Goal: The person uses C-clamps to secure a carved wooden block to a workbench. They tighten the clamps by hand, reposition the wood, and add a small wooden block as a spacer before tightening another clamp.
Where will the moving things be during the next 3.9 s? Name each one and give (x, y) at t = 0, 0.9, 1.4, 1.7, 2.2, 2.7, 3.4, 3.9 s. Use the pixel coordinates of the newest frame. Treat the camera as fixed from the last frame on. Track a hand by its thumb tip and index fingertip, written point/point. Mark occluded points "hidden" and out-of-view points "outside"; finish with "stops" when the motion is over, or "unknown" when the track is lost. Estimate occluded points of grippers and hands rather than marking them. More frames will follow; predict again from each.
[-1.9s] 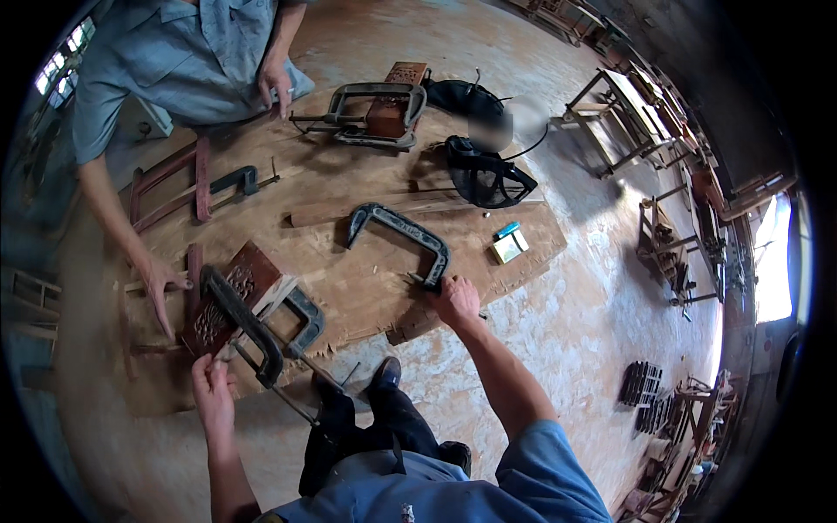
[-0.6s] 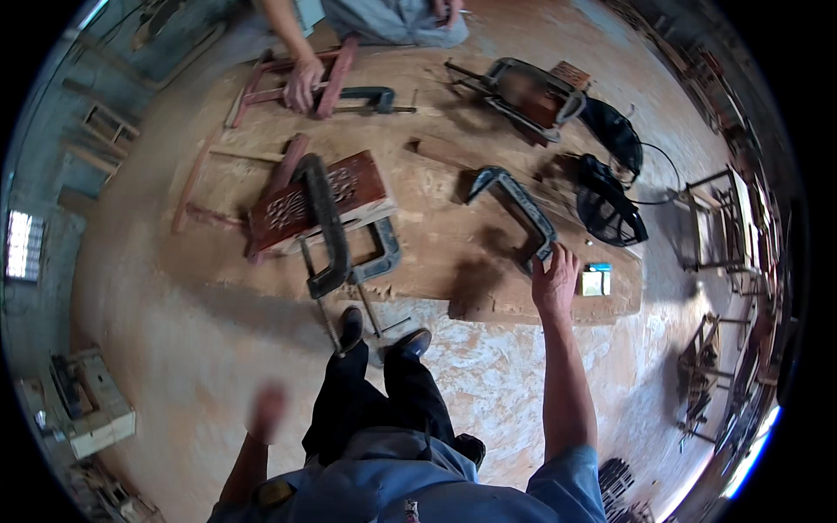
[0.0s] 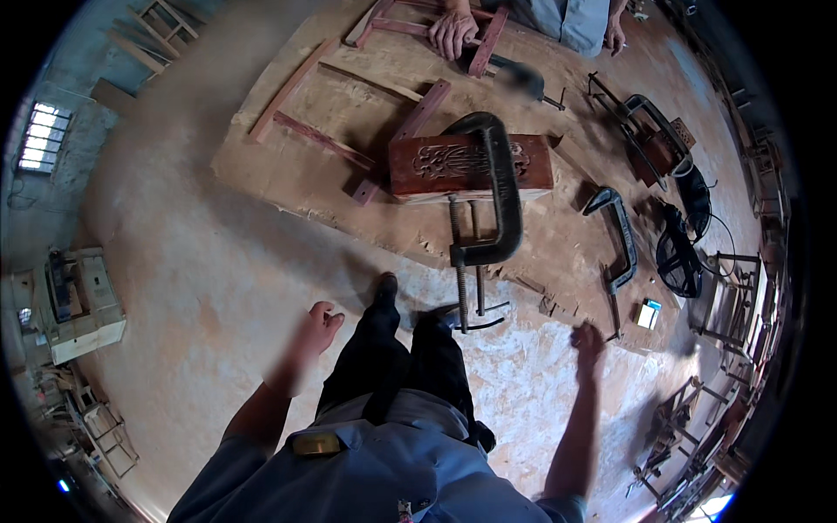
dark metal C-clamp: (624, 235) (624, 235) (624, 235) (624, 235) (624, 235) (624, 235) (624, 232) (704, 358)
cigarette: hidden outside hidden hidden hidden (584, 270) (617, 245) (705, 380)
left hand: (339, 318)/(329, 309) outside (494, 510)/(524, 474) (444, 396)/(437, 370) (551, 364)/(557, 330) (594, 295)/(590, 261) (608, 275)/(621, 248) (693, 384)/(707, 377)
right hand: (586, 326)/(580, 323) (464, 444)/(459, 439) (450, 484)/(445, 481) (476, 476)/(471, 472) (533, 460)/(525, 457) (591, 464)/(585, 462) (631, 436)/(624, 438) (678, 374)/(672, 371)

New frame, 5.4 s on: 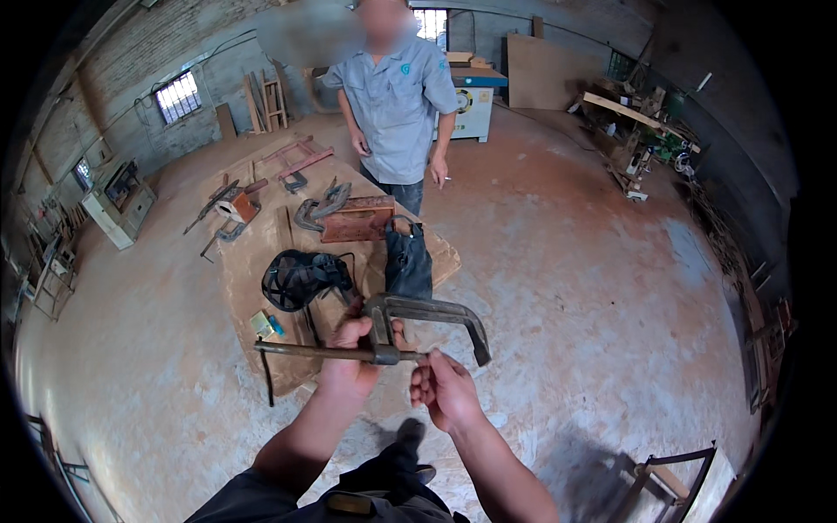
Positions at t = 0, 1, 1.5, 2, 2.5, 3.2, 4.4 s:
dark metal C-clamp: (416, 311) (548, 299) (591, 279) (652, 257) (682, 269) (715, 256) (752, 245)
left hand: (369, 323)/(369, 299) (544, 287)/(536, 276) (588, 269)/(581, 260) (653, 251)/(647, 244) (681, 263)/(678, 261) (716, 252)/(710, 248) (752, 250)/(750, 248)
right hand: (436, 350)/(421, 364) (614, 432)/(605, 436) (680, 396)/(675, 400) (702, 371)/(697, 374) (737, 346)/(734, 348) (759, 309)/(757, 311) (754, 252)/(752, 255)

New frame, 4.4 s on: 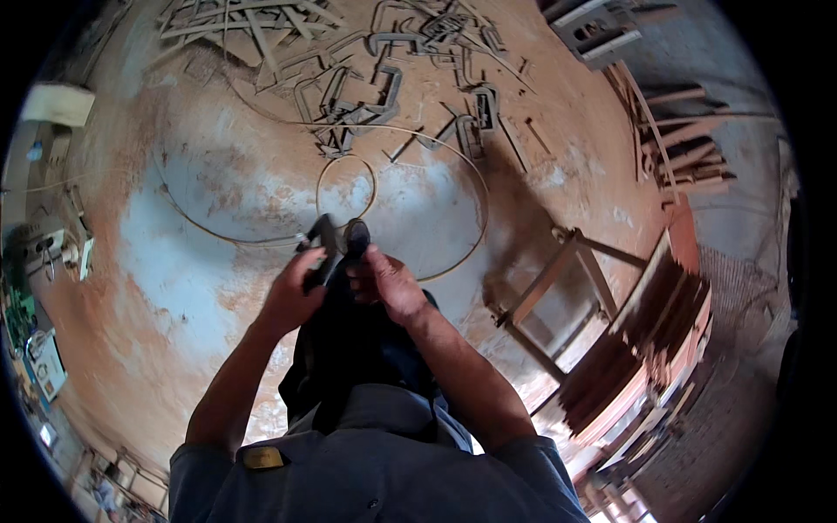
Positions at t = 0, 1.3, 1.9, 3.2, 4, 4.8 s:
large blue-grey C-clamp: hidden (376, 127) (358, 125) hidden (156, 364) (173, 456)
left hand: (319, 289)/(318, 252) (395, 281)/(375, 275) (389, 279)/(368, 277) (406, 402)/(398, 410) (337, 468)/(343, 466) (275, 510)/(278, 506)
right hand: (372, 247)/(357, 264) (422, 108)/(421, 113) (380, 121)/(374, 126) (434, 90)/(434, 110) (164, 364)/(170, 359) (177, 457)/(177, 453)

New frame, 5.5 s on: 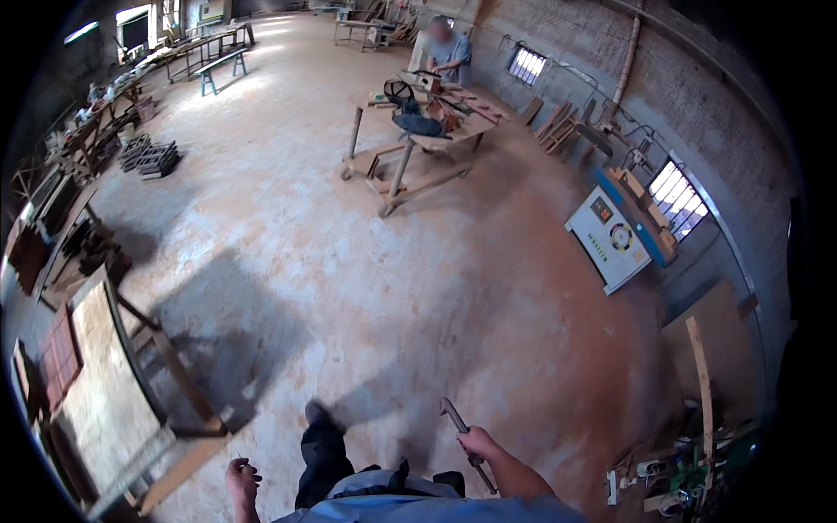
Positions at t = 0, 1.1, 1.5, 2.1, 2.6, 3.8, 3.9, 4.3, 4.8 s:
large blue-grey C-clamp: (462, 429) (333, 166) (320, 128) (342, 75) (357, 73) (387, 66) (388, 70) (394, 81) (401, 83)
cigarette: hidden hidden (255, 93) (321, 39) (347, 28) hidden hidden hidden hidden
left hand: (246, 468)/(247, 461) (222, 143)/(222, 148) (258, 94)/(258, 98) (321, 39)/(324, 40) (342, 25)/(348, 23) (387, 68)/(387, 71) (391, 69)/(391, 73) (399, 80)/(398, 83) (404, 82)/(404, 85)
right hand: (457, 439)/(461, 446) (327, 166)/(333, 176) (317, 127)/(321, 135) (341, 75)/(337, 77) (352, 71)/(351, 74) (380, 64)/(387, 64) (380, 66)/(386, 66) (382, 81)/(382, 89) (388, 83)/(391, 88)

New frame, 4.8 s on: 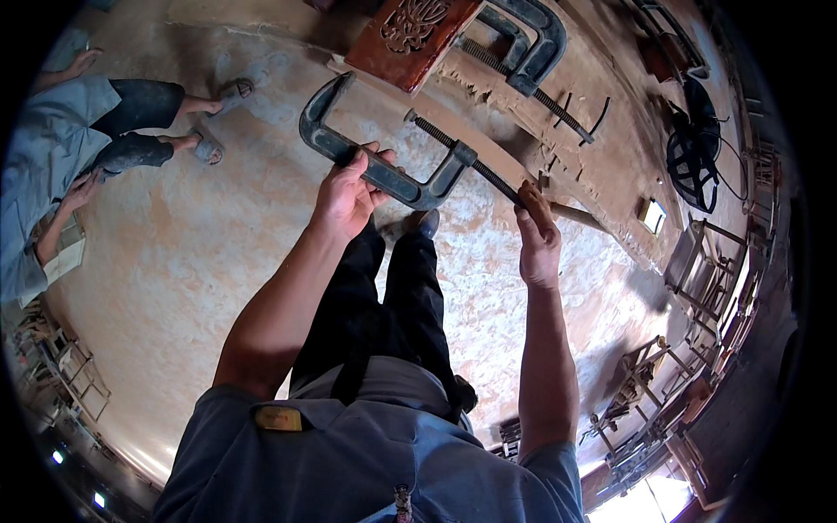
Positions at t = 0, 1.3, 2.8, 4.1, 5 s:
large blue-grey C-clamp: (373, 167) (374, 159) (379, 146) (375, 148) (379, 156)
left hand: (360, 152)/(376, 147) (362, 145)/(376, 140) (365, 129)/(382, 125) (365, 133)/(380, 128) (367, 138)/(381, 132)
right hand: (521, 211)/(525, 190) (537, 187)/(528, 177) (537, 181)/(542, 160) (543, 160)/(527, 171) (526, 194)/(526, 186)

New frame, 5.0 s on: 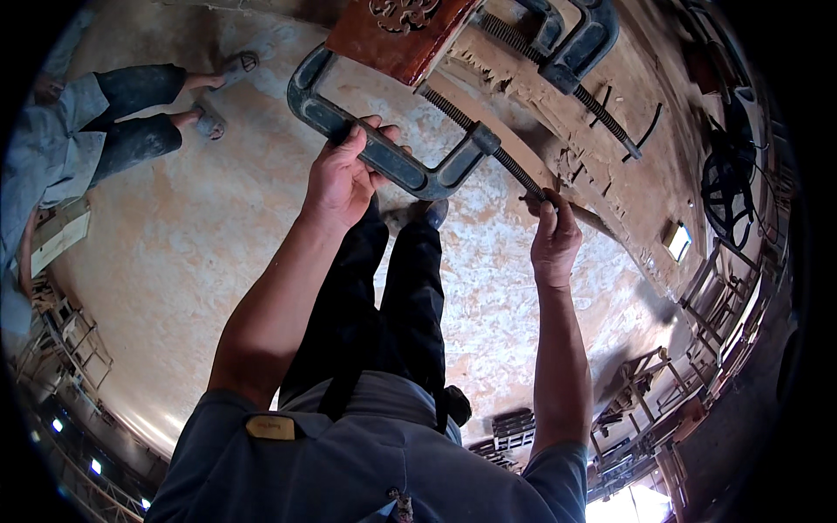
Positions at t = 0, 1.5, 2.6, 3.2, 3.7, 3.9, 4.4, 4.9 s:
large blue-grey C-clamp: (371, 148) (377, 141) (400, 147) (384, 143) stops
left hand: (356, 128)/(375, 120) (368, 128)/(387, 119) (388, 131)/(405, 123) (373, 129)/(389, 118) (363, 129)/(385, 115) stops
right hand: (542, 202)/(543, 192) (562, 190)/(546, 183) (585, 180)/(569, 193) (557, 191)/(556, 175) (568, 179)/(551, 176) (575, 193)/(572, 175) (573, 166)/(559, 175) (564, 162)/(547, 175)

